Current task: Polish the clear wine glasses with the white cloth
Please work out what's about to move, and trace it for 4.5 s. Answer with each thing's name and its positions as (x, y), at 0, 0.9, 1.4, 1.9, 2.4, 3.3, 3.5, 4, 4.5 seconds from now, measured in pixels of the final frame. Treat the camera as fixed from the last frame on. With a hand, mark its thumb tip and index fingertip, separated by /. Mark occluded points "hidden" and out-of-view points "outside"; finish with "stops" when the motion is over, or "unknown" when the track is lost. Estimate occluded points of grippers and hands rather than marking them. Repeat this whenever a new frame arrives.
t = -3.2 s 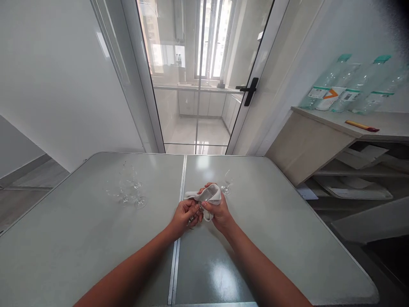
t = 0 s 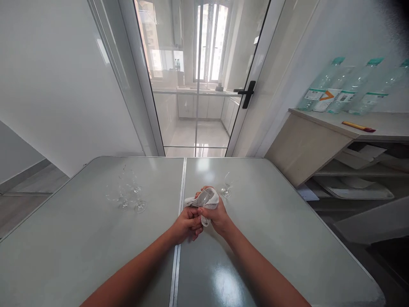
white cloth: (207, 200) (221, 191) (225, 189) (199, 206) (197, 212) (195, 224) (195, 226) stops
clear wine glass: (201, 201) (206, 201) (202, 196) (189, 199) (188, 199) (189, 202) stops
left hand: (203, 217)/(199, 224) (199, 208)/(196, 218) (194, 203)/(195, 212) (198, 208)/(198, 213) (189, 204)/(188, 194) (185, 197)/(190, 189) (184, 196)/(189, 190) stops
right hand: (200, 210)/(205, 192) (222, 194)/(216, 181) (236, 189)/(225, 180) (199, 205)/(193, 212) (197, 205)/(195, 207) (189, 212)/(192, 215) stops

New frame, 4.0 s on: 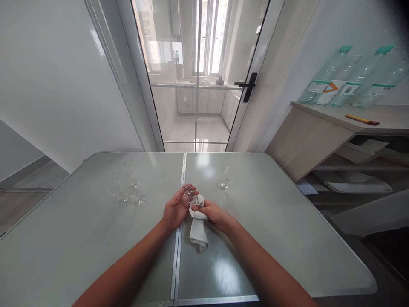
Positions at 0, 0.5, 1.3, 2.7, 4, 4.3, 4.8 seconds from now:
white cloth: (198, 223) (197, 221) (194, 220) (197, 218) (202, 202) (205, 201) (201, 209)
left hand: (182, 192)/(189, 186) (182, 190)/(188, 186) (186, 194)/(187, 187) (181, 193)/(185, 185) (185, 199)/(180, 184) (181, 194)/(178, 182) (187, 201)/(185, 186)

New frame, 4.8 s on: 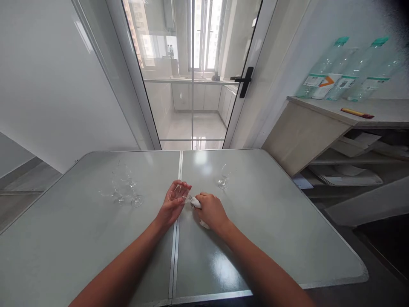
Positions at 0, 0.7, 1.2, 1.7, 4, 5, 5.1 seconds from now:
white cloth: (197, 206) (263, 181) (242, 196) (243, 196) (205, 208) (196, 208) (197, 207)
clear wine glass: (183, 194) (285, 168) (239, 176) (238, 176) stops
clear wine glass: (131, 194) (131, 194) (131, 194) (131, 194) (169, 189) (192, 210) (193, 208)
left hand: (182, 200)/(181, 185) (177, 190)/(184, 185) (179, 190)/(185, 186) (180, 190)/(185, 187) (175, 192)/(169, 182) (195, 219)/(193, 203) (195, 217)/(192, 201)
right hand: (198, 206)/(196, 208) (260, 171)/(260, 169) (237, 184)/(236, 183) (237, 185)/(239, 186) (212, 198)/(209, 189) (198, 221)/(195, 191) (201, 217)/(198, 188)

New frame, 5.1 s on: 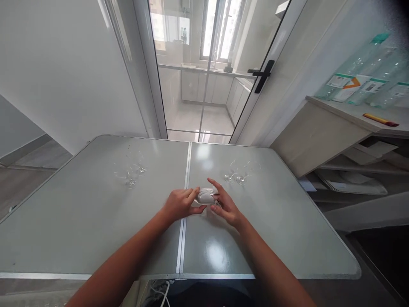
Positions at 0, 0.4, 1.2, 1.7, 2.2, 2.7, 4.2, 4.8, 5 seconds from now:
white cloth: (206, 196) (208, 197) (206, 195) (207, 194) (208, 193) (209, 193) (211, 190) (202, 187) (205, 187)
clear wine glass: (204, 197) (203, 197) (201, 196) (202, 194) (203, 193) (203, 193) (202, 187) (201, 191) (203, 195)
left hand: (202, 206)/(200, 191) (203, 204)/(200, 191) (200, 202)/(198, 190) (201, 201)/(199, 188) (202, 199)/(199, 186) (202, 199)/(200, 186) (199, 193)/(199, 192) (203, 199)/(197, 195) (205, 205)/(199, 197)
right hand: (212, 206)/(209, 179) (219, 195)/(212, 182) (213, 198)/(203, 188) (212, 196)/(204, 181) (212, 195)/(207, 184) (217, 191)/(208, 181) (221, 183)/(217, 186) (209, 199)/(207, 197) (211, 194)/(207, 184)

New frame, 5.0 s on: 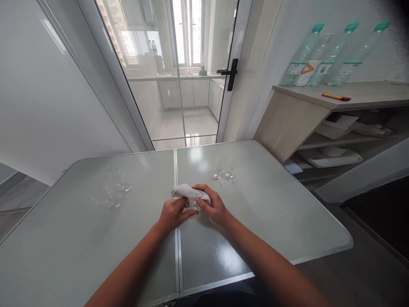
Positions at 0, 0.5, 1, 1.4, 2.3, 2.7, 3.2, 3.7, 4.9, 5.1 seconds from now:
white cloth: (191, 194) (199, 201) (186, 193) (200, 199) (191, 203) (200, 202) (194, 206) (200, 209) (181, 224) (181, 223)
clear wine glass: (192, 202) (190, 193) (188, 198) (196, 201) (191, 205) (190, 194) (193, 207) (189, 196) (185, 199) (185, 200)
left hand: (196, 211)/(189, 205) (189, 198)/(189, 190) (190, 203)/(186, 204) (192, 207)/(186, 204) (192, 208)/(187, 209) (187, 198)/(183, 201) (193, 211)/(186, 212) (185, 197)/(180, 200) (184, 207)/(189, 190) (184, 208)/(188, 190)
right hand: (197, 199)/(193, 190) (203, 187)/(194, 184) (195, 201)/(186, 195) (204, 183)/(199, 189) (200, 200)/(192, 201) (206, 187)/(197, 182) (197, 199)/(190, 202) (198, 194)/(194, 193) (185, 214)/(182, 203) (184, 212)/(186, 212)

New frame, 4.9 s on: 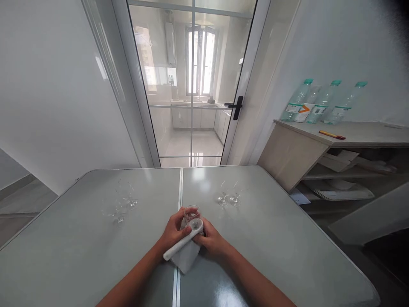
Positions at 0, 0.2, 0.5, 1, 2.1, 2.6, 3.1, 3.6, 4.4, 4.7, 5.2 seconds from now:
white cloth: (185, 246) (186, 246) (190, 237) (200, 214) (203, 219) (194, 228) (200, 219) (200, 229) (214, 220) (245, 216) (247, 223)
clear wine glass: (191, 220) (191, 221) (188, 216) (186, 211) (187, 215) (187, 215) (187, 215) (187, 222) (205, 219) (247, 205) (244, 206)
left hand: (190, 228)/(195, 211) (190, 230)/(194, 210) (186, 223)/(188, 205) (186, 216)/(183, 201) (192, 227)/(188, 206) (185, 218)/(187, 205) (184, 219)/(187, 204) (187, 230)/(189, 206) (191, 231)/(192, 203) (188, 217)/(191, 210) (188, 215)/(190, 214)
right hand: (190, 236)/(188, 224) (190, 234)/(191, 234) (197, 225)/(194, 231) (207, 214)/(205, 206) (202, 214)/(203, 216) (202, 216)/(189, 227) (196, 220)/(193, 218) (194, 229)/(192, 223) (209, 219)/(205, 213) (238, 205)/(239, 204) (243, 208)/(244, 207)

